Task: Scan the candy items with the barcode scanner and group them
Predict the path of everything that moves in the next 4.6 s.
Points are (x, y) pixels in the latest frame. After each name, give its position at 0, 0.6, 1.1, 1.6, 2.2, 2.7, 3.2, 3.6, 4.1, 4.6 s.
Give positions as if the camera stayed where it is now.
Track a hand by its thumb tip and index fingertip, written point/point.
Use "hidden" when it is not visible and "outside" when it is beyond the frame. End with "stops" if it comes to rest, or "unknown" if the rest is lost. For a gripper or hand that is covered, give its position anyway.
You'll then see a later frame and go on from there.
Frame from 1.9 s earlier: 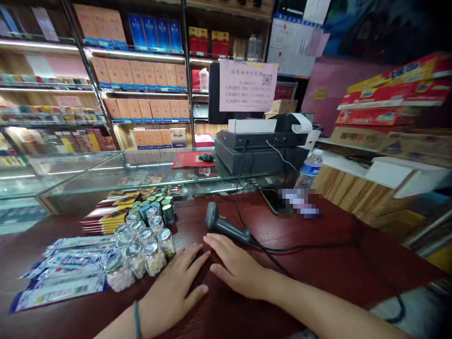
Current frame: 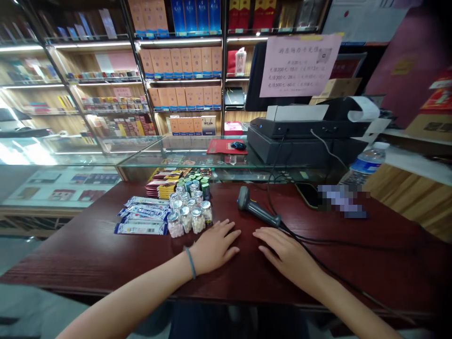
dark gray barcode scanner: (254, 206) (249, 205) (251, 201) (303, 189) (287, 195) (286, 196) (279, 216) (265, 227) (308, 186) (336, 197)
small jar of cream candies: (198, 220) (198, 220) (200, 218) (230, 194) (218, 198) (209, 197) (225, 191) (224, 190) (244, 186) (260, 186)
left hand: (238, 251)/(242, 232) (204, 213)/(196, 203) (203, 214)/(198, 206) (215, 181)/(223, 174) (214, 190)/(224, 185) (198, 182)/(211, 182) (215, 188)/(212, 180) (213, 188)/(208, 177) (242, 180)/(236, 171) (263, 184)/(257, 179)
right hand: (263, 248)/(250, 238) (251, 217)/(253, 200) (257, 213)/(257, 200) (288, 198)/(291, 189) (278, 209)/(281, 193) (278, 210)/(281, 195) (277, 228)/(271, 213) (268, 240)/(261, 229) (293, 201)/(293, 200) (327, 213)/(323, 205)

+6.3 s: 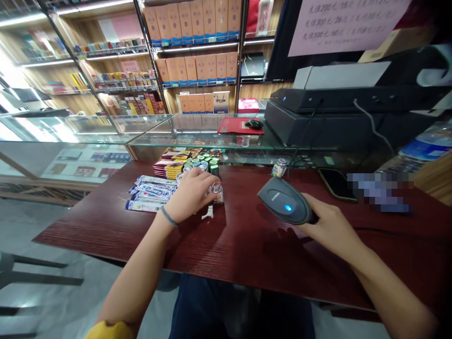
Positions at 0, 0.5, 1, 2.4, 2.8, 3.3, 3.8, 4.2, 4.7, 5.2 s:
dark gray barcode scanner: (286, 202) (309, 186) (294, 206) (345, 172) (350, 172) (354, 173) (341, 177) (310, 190) (312, 189) (319, 185)
small jar of cream candies: (217, 194) (242, 175) (242, 177) (275, 182) (280, 176) (283, 174) stops
small jar of pink candies: (181, 206) (181, 206) (181, 206) (181, 206) (181, 206) (181, 206) (181, 206) (170, 201) (173, 217) (258, 181)
left hand: (221, 194)/(220, 186) (236, 184)/(228, 172) (239, 190)/(229, 181) (278, 185)/(275, 171) (283, 176)/(275, 172) (287, 172)/(278, 170) (254, 163)/(256, 160) (187, 203)/(181, 189) (177, 215)/(177, 203) (249, 186)/(243, 171)
right hand: (292, 215)/(285, 198) (298, 202)/(300, 183) (295, 219)/(289, 209) (331, 186)/(333, 172) (332, 186)/(338, 170) (334, 186)/(337, 177) (323, 190)/(326, 180) (300, 207)/(303, 189) (300, 205)/(304, 188) (305, 198)/(309, 183)

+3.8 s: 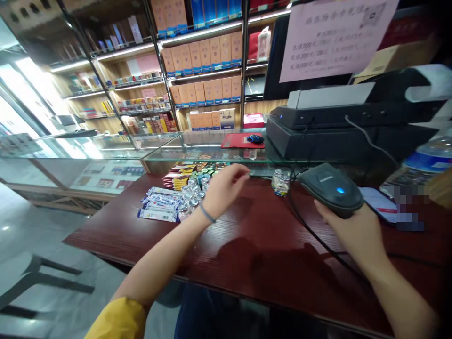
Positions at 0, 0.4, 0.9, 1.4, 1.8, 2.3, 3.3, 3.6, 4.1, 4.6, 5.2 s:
dark gray barcode scanner: (332, 189) (305, 202) (307, 201) (313, 196) (313, 199) (309, 200) (311, 201) (298, 208) (292, 216) (333, 189) (340, 185)
small jar of pink candies: (184, 213) (176, 209) (178, 224) (251, 192) (245, 202) (237, 205) (245, 196) (242, 189) (243, 191) (255, 197) (282, 187)
left hand: (248, 176)/(250, 173) (190, 211)/(186, 198) (181, 222)/(182, 211) (242, 196)/(237, 183) (237, 188)/(239, 185) (233, 184)/(241, 191) (242, 195)/(238, 183) (242, 195)/(230, 189) (244, 196)/(231, 190) (258, 201)/(253, 183) (288, 195)/(277, 188)
right hand: (315, 201)/(320, 192) (295, 218)/(300, 201) (296, 216)/(301, 199) (299, 209)/(304, 195) (300, 211)/(304, 196) (297, 214)/(301, 198) (298, 214)/(303, 197) (293, 221)/(292, 206) (293, 228)/(286, 215) (314, 201)/(319, 192) (322, 197)/(327, 195)

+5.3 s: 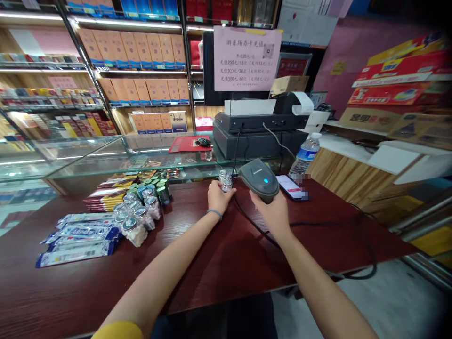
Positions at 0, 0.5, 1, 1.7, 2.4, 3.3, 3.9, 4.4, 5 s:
dark gray barcode scanner: (260, 180) (261, 179) (254, 184) (252, 187) (253, 186) (251, 190) (233, 210) (240, 203) (265, 182)
small jar of white candies: (136, 233) (136, 233) (136, 233) (134, 236) (192, 200) (178, 195) (180, 195) (181, 195) (208, 182)
left hand: (233, 190)/(222, 187) (237, 188)/(225, 185) (199, 199)/(197, 184) (130, 234)/(135, 222) (180, 203)/(180, 187) (177, 199)/(169, 194) (182, 200)/(169, 196) (183, 199)/(170, 196) (210, 183)/(206, 175)
right hand: (250, 191)/(254, 189) (250, 191)/(254, 189) (244, 196)/(249, 185) (242, 200)/(248, 188) (243, 198)/(249, 186) (242, 203)/(247, 187) (234, 220)/(230, 209) (236, 216)/(235, 200) (257, 194)/(260, 182)

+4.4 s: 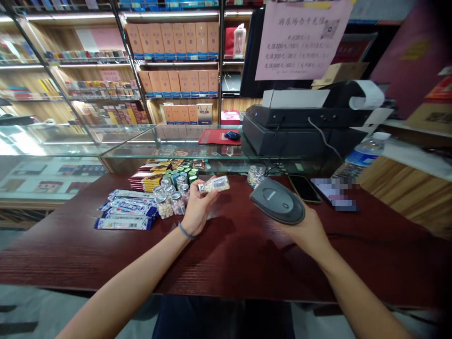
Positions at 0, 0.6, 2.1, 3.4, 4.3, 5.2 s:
dark gray barcode scanner: (278, 202) (309, 184) (308, 192) (273, 188) (256, 210) (299, 181)
small jar of white candies: (215, 186) (237, 177) (248, 175) stops
small jar of pale pink candies: (179, 204) (179, 204) (179, 204) (215, 187) (210, 183) (228, 194)
left hand: (218, 190)/(204, 185) (239, 178)/(236, 169) (188, 178)/(189, 166) (204, 189)/(200, 182) (201, 187)/(196, 181) (229, 191)/(226, 176)
right hand: (272, 215)/(271, 199) (298, 195)/(302, 184) (296, 203)/(300, 189) (265, 203)/(266, 187) (257, 221)/(253, 211) (290, 196)/(295, 178)

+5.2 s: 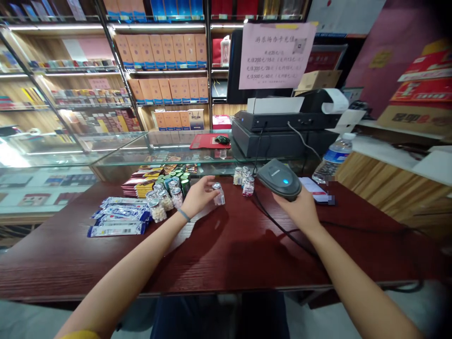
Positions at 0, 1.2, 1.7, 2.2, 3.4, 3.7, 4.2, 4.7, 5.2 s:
dark gray barcode scanner: (280, 180) (286, 181) (284, 182) (265, 189) (262, 192) (256, 196) stops
small jar of pale pink candies: (218, 195) (238, 178) stops
small jar of cream candies: (157, 210) (157, 210) (157, 210) (157, 210) (214, 182) (214, 187) (208, 193) (207, 198) (203, 200)
left hand: (219, 192)/(216, 178) (239, 180)/(236, 175) (217, 176)/(221, 170) (157, 200)/(157, 191) (205, 190)/(199, 181) (207, 196)/(199, 189) (198, 182)/(200, 178) (200, 185)/(207, 185) (204, 190)/(206, 179)
right hand: (273, 193)/(276, 177) (278, 194)/(282, 183) (275, 195)/(280, 182) (257, 202)/(261, 185) (255, 206)/(256, 191) (253, 208)/(253, 192) stops

